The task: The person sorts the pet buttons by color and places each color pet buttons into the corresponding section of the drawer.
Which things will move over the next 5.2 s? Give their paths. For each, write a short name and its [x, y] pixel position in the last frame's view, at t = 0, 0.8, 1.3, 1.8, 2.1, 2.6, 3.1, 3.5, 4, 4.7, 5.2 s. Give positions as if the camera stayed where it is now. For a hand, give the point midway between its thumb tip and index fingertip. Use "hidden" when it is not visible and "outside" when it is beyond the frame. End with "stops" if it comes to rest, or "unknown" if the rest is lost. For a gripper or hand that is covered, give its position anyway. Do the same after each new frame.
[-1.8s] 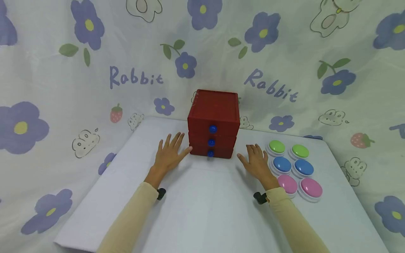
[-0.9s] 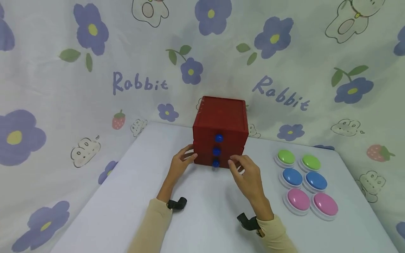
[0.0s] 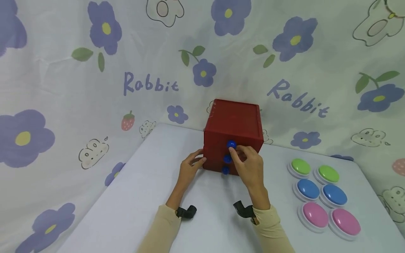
red drawer with blue knob: [232, 143] [233, 144] [233, 148] [232, 151] [232, 152] [232, 153] [232, 154] [232, 153] [232, 154] [232, 157] [231, 160]
left hand: [197, 155] [198, 154] [198, 154] [197, 154] [197, 154] [197, 154] [196, 150] [196, 142] stops
right hand: [226, 151] [225, 152] [225, 156] [224, 160] [224, 162] [224, 165] [224, 165] [223, 165] [223, 167] [224, 173] [223, 178]

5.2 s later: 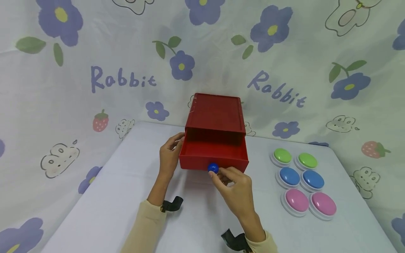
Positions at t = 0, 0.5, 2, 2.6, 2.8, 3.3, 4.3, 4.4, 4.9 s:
pink pet button: [296, 202] [296, 202] [295, 200] [285, 170] [273, 157] [227, 147] [202, 156] stops
right hand: [206, 175] [205, 182] [291, 204] [282, 176] [269, 163] [223, 150] [229, 153] [240, 156] [284, 179]

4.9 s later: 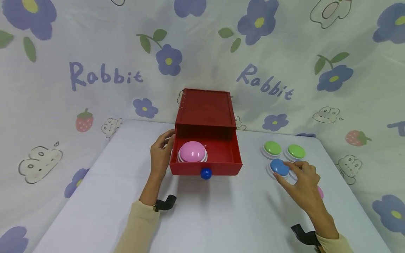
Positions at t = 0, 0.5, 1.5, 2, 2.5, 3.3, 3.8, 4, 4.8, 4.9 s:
pink pet button: [318, 193] [310, 191] [309, 189] [294, 171] [269, 153] [229, 144] [217, 152] [220, 147] stops
right hand: [274, 172] [300, 185] [305, 192] [289, 176] [264, 158] [225, 145] [224, 146] [225, 158] [200, 180] [200, 179]

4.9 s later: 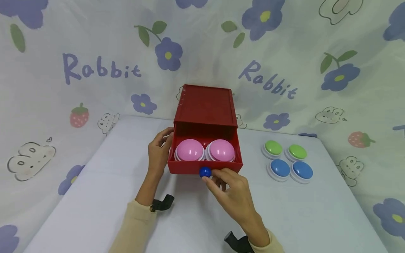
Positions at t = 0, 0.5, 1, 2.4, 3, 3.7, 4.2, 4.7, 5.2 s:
red drawer with blue knob: [206, 160] [206, 156] [206, 153] [206, 137] [206, 132] stops
right hand: [199, 180] [199, 174] [200, 170] [201, 146] [201, 139] [197, 152] [198, 155] [196, 159] [197, 160]

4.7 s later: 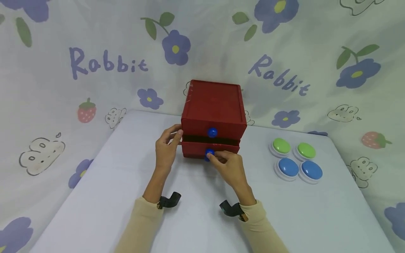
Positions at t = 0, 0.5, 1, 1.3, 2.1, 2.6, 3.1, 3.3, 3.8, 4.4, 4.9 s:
red drawer with blue knob: [210, 149] [210, 149] [210, 151] [210, 153] [210, 154] [210, 155] [209, 156] [209, 157] [210, 160] [210, 165] [211, 167]
right hand: [203, 157] [204, 158] [204, 162] [203, 166] [203, 172] [203, 172] [203, 172] [202, 173] [203, 181] [204, 189] [204, 194]

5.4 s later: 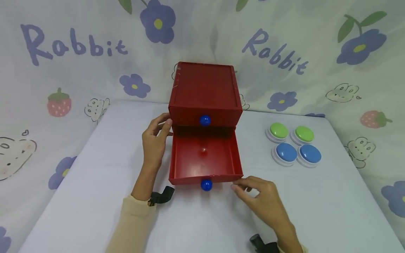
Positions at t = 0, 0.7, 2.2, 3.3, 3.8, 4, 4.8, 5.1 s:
blue pet button: [285, 153] [287, 153] [283, 147] [258, 143] [231, 148] [222, 150] [208, 151] [210, 151]
right hand: [226, 186] [283, 155] [281, 152] [256, 148] [228, 152] [219, 154] [204, 155] [204, 155]

